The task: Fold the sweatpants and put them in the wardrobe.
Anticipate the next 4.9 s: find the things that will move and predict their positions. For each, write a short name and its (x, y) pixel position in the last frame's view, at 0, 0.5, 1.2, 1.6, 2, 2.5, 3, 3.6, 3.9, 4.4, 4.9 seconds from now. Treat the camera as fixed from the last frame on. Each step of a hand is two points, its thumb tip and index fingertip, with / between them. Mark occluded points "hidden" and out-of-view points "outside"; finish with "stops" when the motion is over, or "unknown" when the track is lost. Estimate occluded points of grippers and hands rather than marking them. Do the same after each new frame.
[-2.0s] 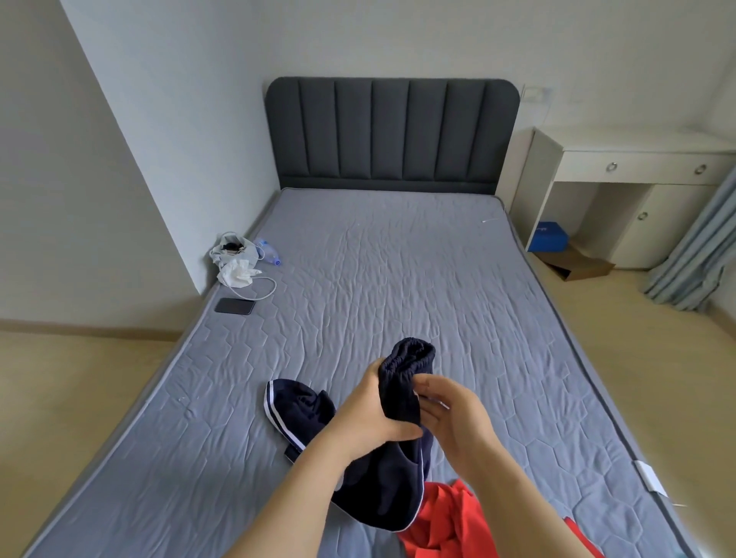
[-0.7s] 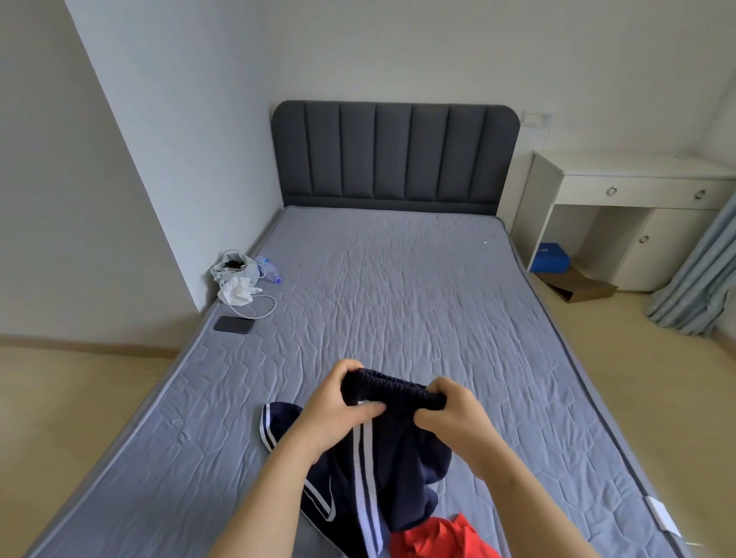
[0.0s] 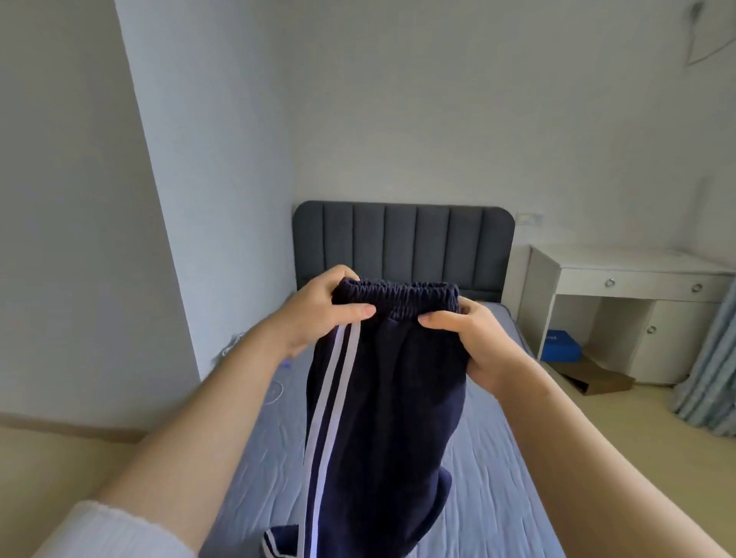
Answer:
navy sweatpants with white stripes: (385, 420) (399, 272) (382, 346) (362, 263) (353, 301) outside outside outside outside outside outside
left hand: (374, 308)/(361, 297) (336, 127)/(348, 98) (333, 247)/(333, 241) (302, 87)/(305, 79) (281, 205)/(278, 190) (305, 543)/(309, 524) outside (342, 549)/(330, 527) outside outside outside
right hand: (414, 321)/(412, 305) (410, 103)/(407, 113) (417, 239)/(417, 249) (440, 116)/(428, 110) (422, 208)/(410, 190) (419, 541)/(407, 527) outside outside/(397, 549) outside outside outside

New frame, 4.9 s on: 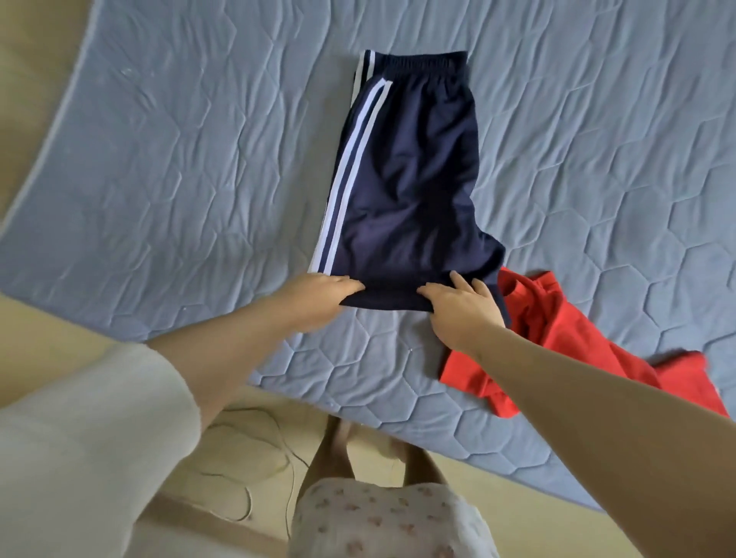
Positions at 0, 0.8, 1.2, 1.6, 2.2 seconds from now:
navy sweatpants with white stripes: (408, 196) (299, 393) (367, 296) (401, 245) (374, 252)
left hand: (332, 289)/(364, 273) (260, 429)/(251, 437) (333, 245)/(333, 256) (373, 243)/(383, 193) (328, 302)/(348, 260)
right hand: (436, 302)/(414, 279) (349, 459)/(354, 455) (431, 281)/(427, 279) (427, 246)/(447, 207) (390, 310)/(410, 272)

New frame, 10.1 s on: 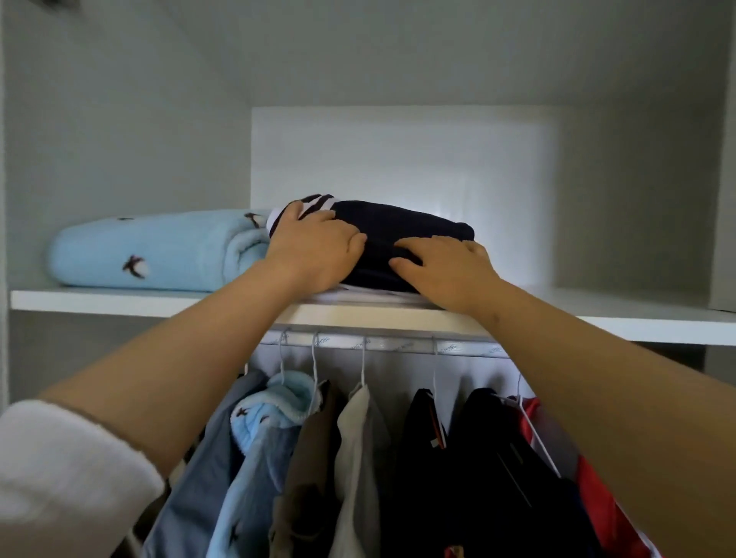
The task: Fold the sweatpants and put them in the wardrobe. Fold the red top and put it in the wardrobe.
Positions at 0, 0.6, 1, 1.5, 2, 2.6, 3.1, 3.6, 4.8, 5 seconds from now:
left hand: (356, 228)/(351, 251) (374, 449)/(376, 389) outside unknown
right hand: (391, 254)/(390, 243) (458, 482)/(449, 397) outside unknown

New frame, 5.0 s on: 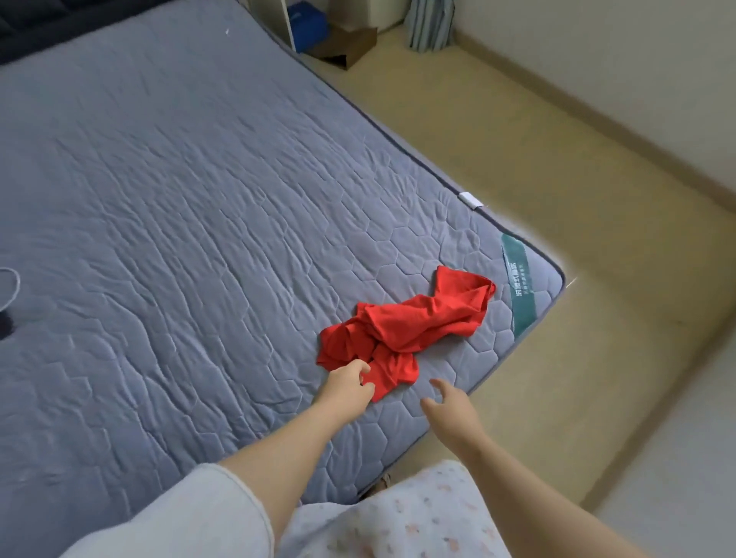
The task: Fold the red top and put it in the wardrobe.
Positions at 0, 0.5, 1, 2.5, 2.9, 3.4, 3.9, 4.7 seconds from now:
red polo shirt: (403, 328) (403, 328) (403, 328) (193, 264) (225, 236) (220, 237) (204, 226) (253, 284)
left hand: (371, 381)/(368, 366) (369, 367)/(364, 365) (387, 364)/(378, 388) outside outside (169, 113)/(144, 94) (26, 18)/outside (68, 227)/(48, 215)
right hand: (422, 400)/(427, 379) (414, 358)/(409, 355) (409, 362)/(402, 352) (262, 180)/(261, 197) (212, 47)/(180, 56) outside/(84, 16) (119, 65)/outside (168, 109)/(172, 104)

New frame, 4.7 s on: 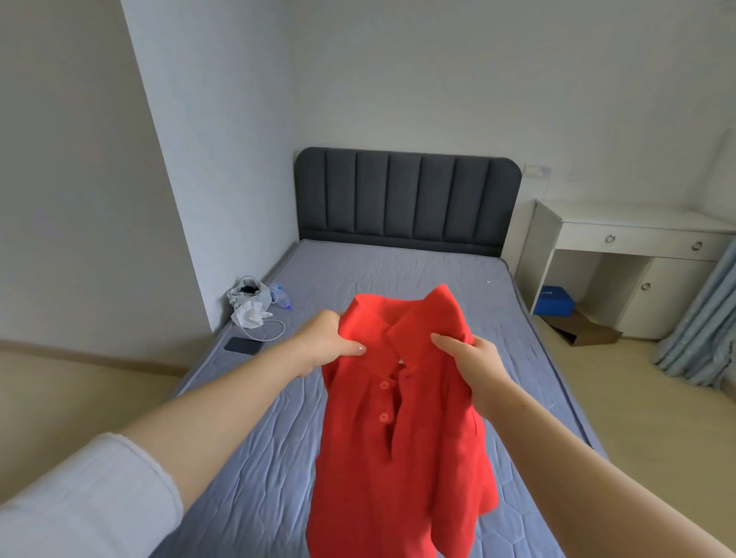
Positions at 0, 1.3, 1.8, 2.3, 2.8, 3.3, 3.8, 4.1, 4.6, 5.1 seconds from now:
red polo shirt: (397, 431) (397, 529) (398, 474) (398, 474) (394, 485) (388, 492) (389, 497) (392, 498) (397, 500) (401, 519)
left hand: (363, 350)/(362, 343) (361, 410)/(358, 416) (391, 394)/(374, 373) (357, 542)/(355, 525) outside outside outside outside outside outside
right hand: (429, 337)/(432, 338) (462, 457)/(455, 460) (437, 403)/(451, 394) outside outside outside outside outside outside outside

